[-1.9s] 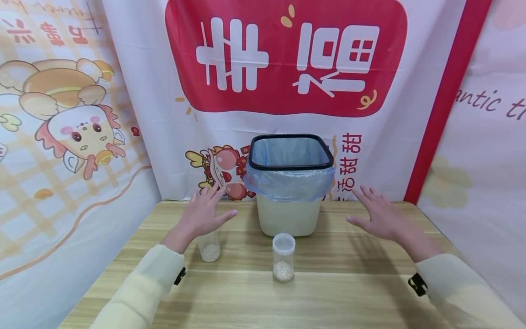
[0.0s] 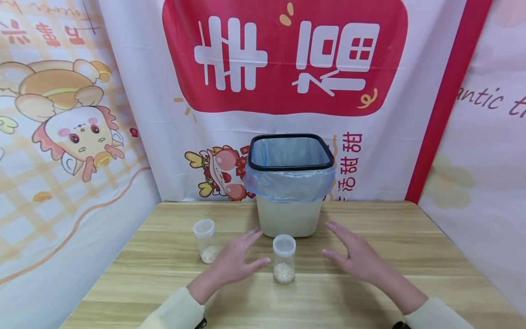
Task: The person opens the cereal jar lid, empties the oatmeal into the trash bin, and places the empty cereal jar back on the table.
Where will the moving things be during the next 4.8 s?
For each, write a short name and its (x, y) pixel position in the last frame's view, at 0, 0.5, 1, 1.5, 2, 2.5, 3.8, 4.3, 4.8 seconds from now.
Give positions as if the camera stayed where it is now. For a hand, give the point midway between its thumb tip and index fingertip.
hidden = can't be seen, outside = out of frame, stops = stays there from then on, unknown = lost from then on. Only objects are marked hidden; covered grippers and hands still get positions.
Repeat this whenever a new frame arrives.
translucent round jar lid: (284, 243) (284, 243) (284, 243) (284, 243) (284, 243) (289, 246) (300, 251) stops
left hand: (262, 244) (269, 253) (276, 258) (282, 261) (283, 258) (283, 262) (284, 265) (285, 267) (285, 270)
right hand: (320, 235) (312, 242) (299, 247) (291, 249) (288, 247) (289, 246) (293, 248) stops

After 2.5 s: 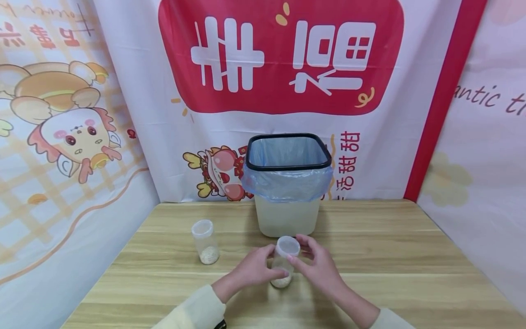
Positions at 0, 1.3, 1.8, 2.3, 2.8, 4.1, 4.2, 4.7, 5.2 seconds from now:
translucent round jar lid: (288, 246) (299, 251) (298, 250) (298, 252) (296, 247) (294, 254) (294, 254) (296, 245) (297, 249)
left hand: (282, 262) (282, 266) (284, 267) (283, 270) (284, 264) (281, 275) (281, 275) (284, 263) (284, 267)

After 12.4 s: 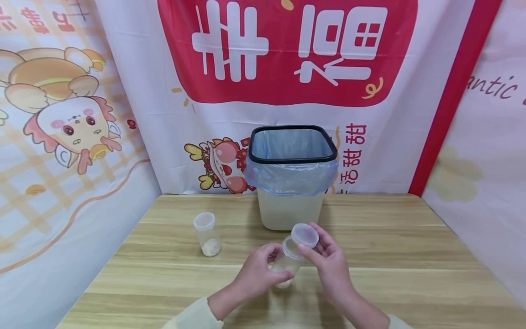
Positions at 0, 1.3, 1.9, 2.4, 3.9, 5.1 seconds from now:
translucent round jar lid: (305, 236) (327, 220) (333, 219) (335, 219) (345, 219) (348, 233)
right hand: (301, 233) (320, 220) (326, 218) (329, 216) (337, 218) (346, 233)

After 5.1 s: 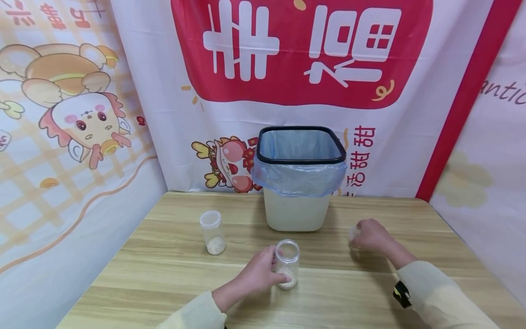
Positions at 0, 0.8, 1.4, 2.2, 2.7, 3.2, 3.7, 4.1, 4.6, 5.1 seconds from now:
left hand: (283, 267) (283, 267) (283, 267) (283, 265) (283, 258) stops
right hand: (352, 236) (350, 239) (348, 238) (349, 233) (340, 236) (332, 242) (328, 248) (322, 249) (307, 257) (295, 261)

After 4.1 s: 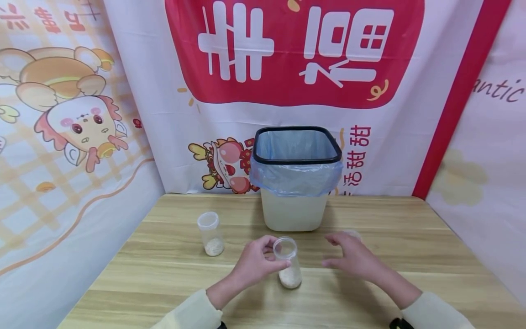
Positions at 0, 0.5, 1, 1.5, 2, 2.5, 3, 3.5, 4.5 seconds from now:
clear plastic cereal jar: (288, 263) (291, 262) (293, 263) (295, 263) (296, 262) (298, 263) (303, 260) (309, 257) (316, 252)
left hand: (282, 254) (281, 254) (281, 257) (281, 259) (283, 258) (281, 249) (272, 220) (267, 180) (276, 156)
right hand: (320, 248) (304, 257) (293, 261) (290, 265) (291, 267) (293, 267) (298, 264) (303, 262) (310, 257)

